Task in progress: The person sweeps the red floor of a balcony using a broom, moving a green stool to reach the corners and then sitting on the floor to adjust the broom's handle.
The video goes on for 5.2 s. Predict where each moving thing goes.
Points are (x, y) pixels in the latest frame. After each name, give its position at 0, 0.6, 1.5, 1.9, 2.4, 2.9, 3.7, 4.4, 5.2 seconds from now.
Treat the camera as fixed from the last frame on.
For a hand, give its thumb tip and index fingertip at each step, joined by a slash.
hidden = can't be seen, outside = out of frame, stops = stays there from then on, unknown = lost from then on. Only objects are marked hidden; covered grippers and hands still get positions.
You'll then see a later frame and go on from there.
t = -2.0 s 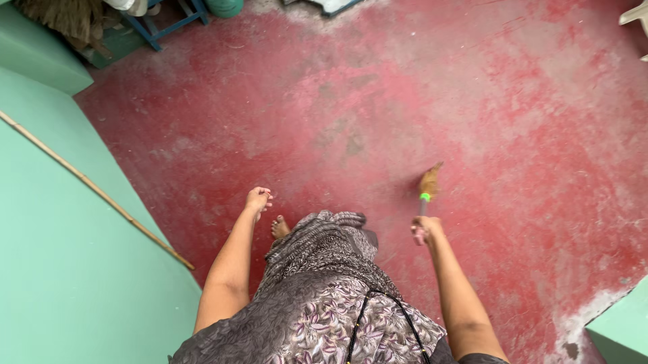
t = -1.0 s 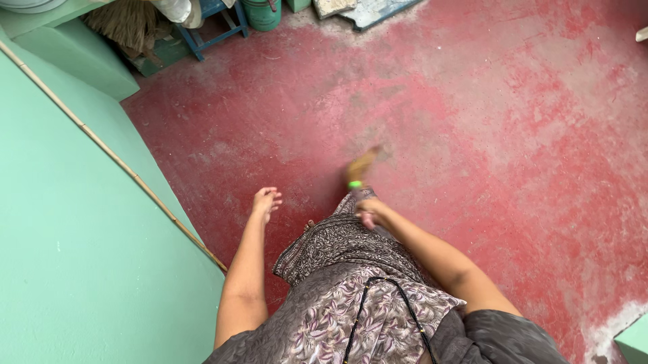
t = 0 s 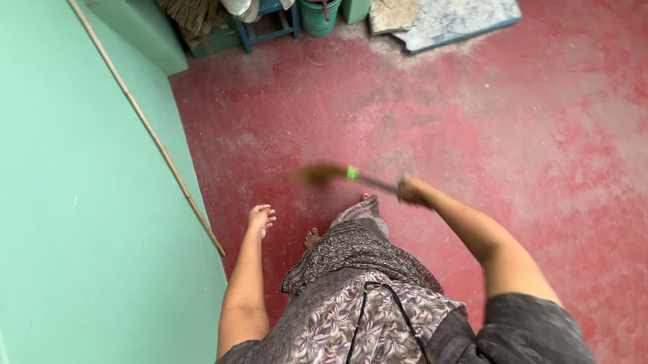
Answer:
grass broom with grey handle and green collar: (354, 175) (473, 123) (437, 76) (368, 40) (350, 69) (313, 56) (305, 71) (247, 107) (239, 41)
left hand: (270, 204)/(272, 201) (329, 156)/(331, 155) (328, 106)/(331, 106) (285, 79)/(288, 80) (278, 85)/(281, 85) (250, 158)/(251, 156) (217, 201)/(219, 199) (166, 179)/(169, 177) (173, 106)/(177, 104)
right hand: (396, 200)/(396, 198) (470, 169)/(469, 171) (445, 120)/(443, 120) (372, 73)/(372, 77) (354, 95)/(353, 97) (342, 103)/(341, 104) (315, 109)/(317, 112) (263, 134)/(266, 139) (260, 57)/(261, 64)

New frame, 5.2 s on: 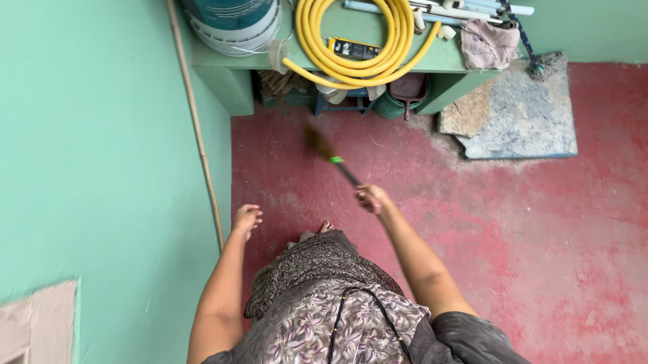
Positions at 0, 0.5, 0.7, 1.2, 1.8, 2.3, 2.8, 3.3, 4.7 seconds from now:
grass broom with grey handle and green collar: (338, 162) (356, 169) (370, 149) (359, 293) (348, 179) outside (342, 306) (333, 362) outside
left hand: (258, 207)/(261, 204) (295, 148)/(298, 148) (303, 134)/(306, 135) (315, 174)/(317, 177) (317, 186)/(318, 188) (331, 231)/(331, 230) (329, 252)/(329, 249) (337, 295)/(339, 292) (403, 328)/(401, 327)
right hand: (355, 185)/(352, 188) (378, 207)/(376, 210) (361, 190)/(362, 192) (309, 303)/(311, 301) (305, 220)/(310, 215) outside (293, 305)/(300, 305) (264, 351)/(274, 351) outside

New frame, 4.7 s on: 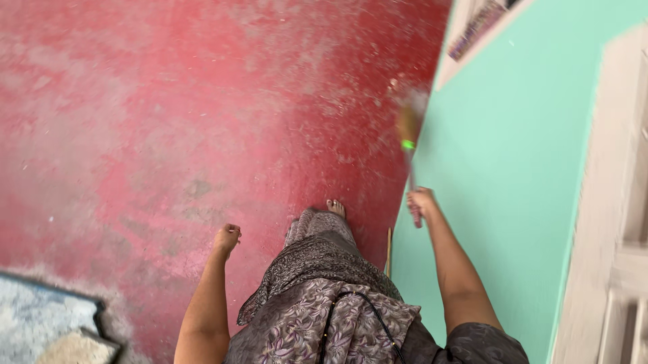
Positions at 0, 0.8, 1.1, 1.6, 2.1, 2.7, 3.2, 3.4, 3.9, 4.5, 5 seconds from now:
grass broom with grey handle and green collar: (408, 148) (254, 214) (322, 128) (399, 121) (293, 141) (407, 82) (267, 61) (326, 29) (416, 51) (407, 10) (403, 29)
left hand: (240, 227)/(241, 224) (270, 215)/(269, 215) (279, 197)/(279, 196) (288, 180)/(285, 179) (296, 153)/(293, 154) (291, 94)/(291, 94) (273, 71)/(274, 73) (285, 67)/(287, 68) (305, 69)/(305, 72) (364, 46)/(360, 49) (348, 55)/(346, 58)
right hand: (401, 191)/(404, 191) (313, 213)/(308, 212) (372, 172)/(366, 163) (393, 163)/(396, 163) (350, 172)/(340, 164) (392, 113)/(396, 114) (317, 103)/(313, 95) (357, 89)/(357, 82) (405, 81)/(405, 82) (432, 61)/(428, 57) (414, 63)/(413, 64)

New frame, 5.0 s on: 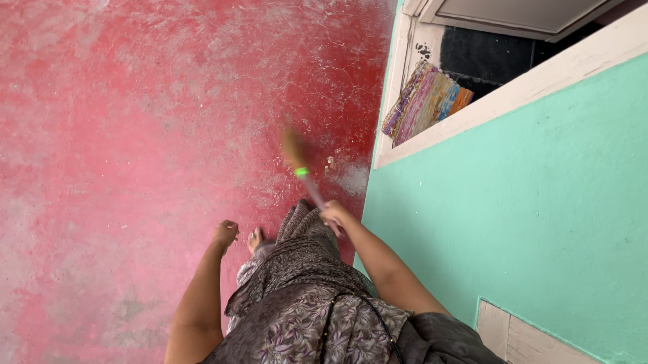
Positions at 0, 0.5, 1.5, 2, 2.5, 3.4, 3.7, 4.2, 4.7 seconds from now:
grass broom with grey handle and green collar: (303, 175) (299, 139) (254, 74) (343, 69) (271, 35) (267, 46) outside outside outside
left hand: (239, 224)/(240, 221) (264, 183)/(266, 185) (236, 97)/(237, 96) (228, 85)/(230, 87) (279, 48)/(279, 47) (281, 52)/(280, 52) (306, 38)/(306, 38) outside/(276, 2) outside
right hand: (318, 215)/(318, 211) (335, 193)/(333, 185) (294, 130)/(293, 122) (332, 98)/(333, 102) (330, 77)/(324, 69) (325, 73)/(319, 71) (364, 48)/(360, 45) (344, 31)/(347, 33) (323, 7)/(320, 7)

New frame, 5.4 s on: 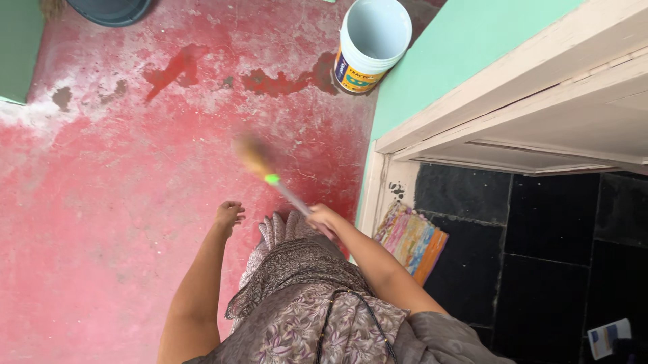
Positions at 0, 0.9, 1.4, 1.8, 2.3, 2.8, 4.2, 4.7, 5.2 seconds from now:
grass broom with grey handle and green collar: (273, 181) (323, 141) (357, 133) (294, 150) (241, 137) (210, 164) (190, 317) (170, 283) (157, 266)
left hand: (242, 201)/(243, 200) (272, 208)/(271, 205) (293, 178)/(294, 175) (288, 191)/(288, 191) (273, 171)/(272, 171) (224, 190)/(226, 194) (219, 291)/(222, 289) (219, 236)/(219, 248) (235, 234)/(237, 238)
right hand: (307, 222)/(303, 217) (345, 179)/(345, 176) (373, 181)/(372, 181) (316, 188)/(316, 186) (277, 190)/(277, 176) (294, 155)/(292, 154) (317, 157)/(310, 158) (283, 260)/(258, 245) (287, 260)/(294, 253)

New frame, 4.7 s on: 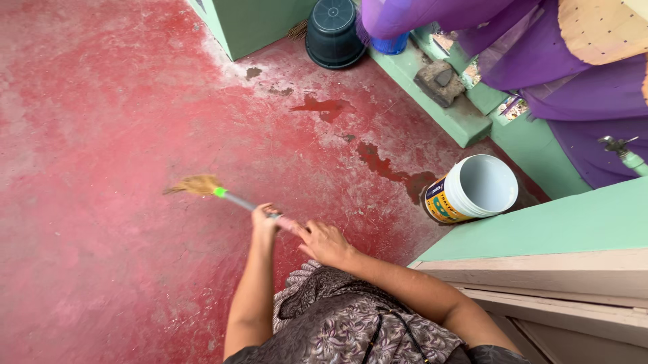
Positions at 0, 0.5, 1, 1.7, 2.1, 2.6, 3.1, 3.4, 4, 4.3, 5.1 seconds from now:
grass broom with grey handle and green collar: (223, 193) (225, 179) (291, 156) (222, 252) (106, 261) (255, 229) (83, 310) (70, 285) (215, 242) (114, 282) (301, 179)
left hand: (270, 201)/(263, 208) (281, 208)/(280, 211) (306, 218)/(306, 220) (208, 298)/(201, 311) (157, 287)/(163, 299) (230, 266)/(228, 271) (113, 336)/(117, 344) (111, 324)/(108, 329) (198, 289)/(194, 287) (128, 323)/(125, 333) (285, 218)/(278, 216)
right hand: (301, 247)/(297, 220) (298, 255)/(307, 256) (283, 251)/(285, 254) (305, 246)/(304, 242) (295, 236)/(294, 233) (307, 243)/(306, 240) (275, 252)/(274, 249) (259, 254)/(259, 252) (272, 245)/(271, 243) (279, 227)/(278, 226) (360, 176)/(358, 177)

